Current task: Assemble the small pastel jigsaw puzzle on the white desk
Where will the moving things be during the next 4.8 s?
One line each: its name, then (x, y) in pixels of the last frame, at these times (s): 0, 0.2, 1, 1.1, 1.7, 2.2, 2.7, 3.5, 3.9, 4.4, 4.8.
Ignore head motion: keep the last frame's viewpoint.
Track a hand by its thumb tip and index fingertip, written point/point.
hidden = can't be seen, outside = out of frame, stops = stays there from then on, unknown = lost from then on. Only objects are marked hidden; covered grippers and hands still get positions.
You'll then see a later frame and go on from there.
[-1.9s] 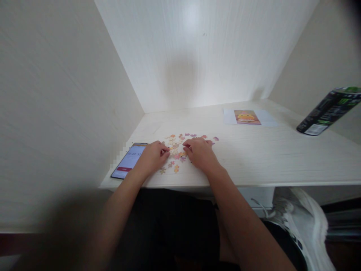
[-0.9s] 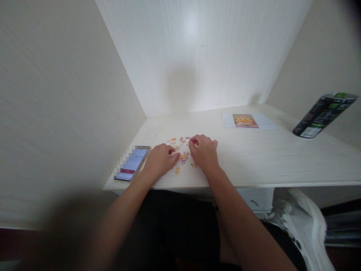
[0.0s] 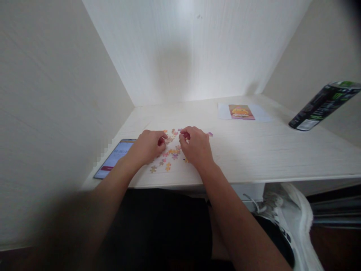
left hand: (162, 144)/(167, 141) (162, 143)/(166, 140) (169, 147)/(171, 144) (168, 147)/(171, 143) (167, 146)/(173, 142) (170, 141)/(171, 137) (169, 137)/(172, 134) (168, 143)/(169, 137) (163, 136)/(164, 133) (160, 138)/(163, 138) (156, 137)/(159, 139)
right hand: (183, 136)/(181, 136) (178, 141)/(175, 139) (183, 137)/(180, 136) (183, 136)/(180, 135) (184, 136)/(180, 134) (184, 136)/(181, 134) (185, 135)/(182, 134) (187, 133)/(185, 133) (186, 134)/(183, 133) (171, 137)/(168, 137) (176, 137)/(173, 138)

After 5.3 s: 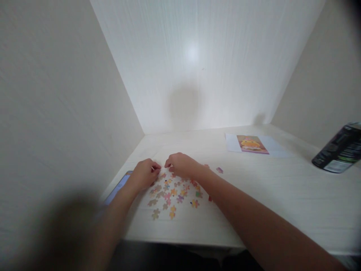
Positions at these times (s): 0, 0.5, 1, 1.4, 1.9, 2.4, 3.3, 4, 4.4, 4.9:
left hand: (156, 170)/(160, 174) (169, 169)/(172, 167) (165, 168)/(169, 169) (165, 165)/(166, 164) (163, 164)/(165, 165) (169, 177)/(168, 166) (173, 179)/(167, 165) (194, 198)/(192, 176) (191, 201)/(193, 177) (190, 203)/(190, 177)
right hand: (170, 168)/(164, 168) (175, 165)/(170, 166) (175, 161)/(171, 161) (180, 150)/(177, 151) (184, 149)/(181, 149) (185, 166)/(183, 164) (194, 170)/(190, 163) (199, 174)/(196, 166) stops

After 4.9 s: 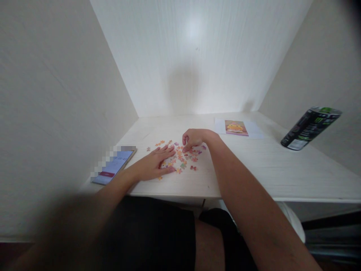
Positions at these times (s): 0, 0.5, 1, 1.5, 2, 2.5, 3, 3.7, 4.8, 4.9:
left hand: (175, 170)/(177, 152) (168, 159)/(172, 158) (176, 171)/(179, 153) (159, 150)/(160, 144) (162, 165)/(161, 148) (149, 175)/(150, 172) (155, 178)/(159, 178) (158, 178)/(159, 176) (152, 170)/(154, 170) (152, 171)/(155, 170)
right hand: (185, 153)/(185, 147) (179, 153)/(185, 148) (182, 159)/(183, 148) (176, 149)/(183, 144) (169, 145)/(171, 143) (169, 144)/(169, 143) (160, 157)/(152, 155) (161, 166)/(153, 163) (166, 158)/(156, 163) (166, 160)/(158, 162)

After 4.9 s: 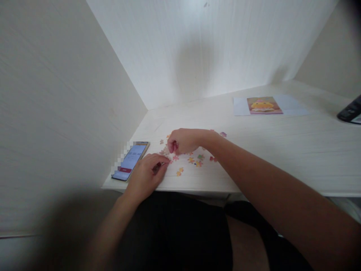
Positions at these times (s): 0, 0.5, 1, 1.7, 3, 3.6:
left hand: (167, 165)/(170, 163) (165, 164)/(168, 161) (164, 164)/(166, 161) (165, 164)/(169, 163) (166, 166)/(172, 163) (162, 164)/(162, 154)
right hand: (181, 152)/(173, 154) (179, 154)/(172, 159) (177, 159)/(173, 159) (176, 158)/(172, 160) stops

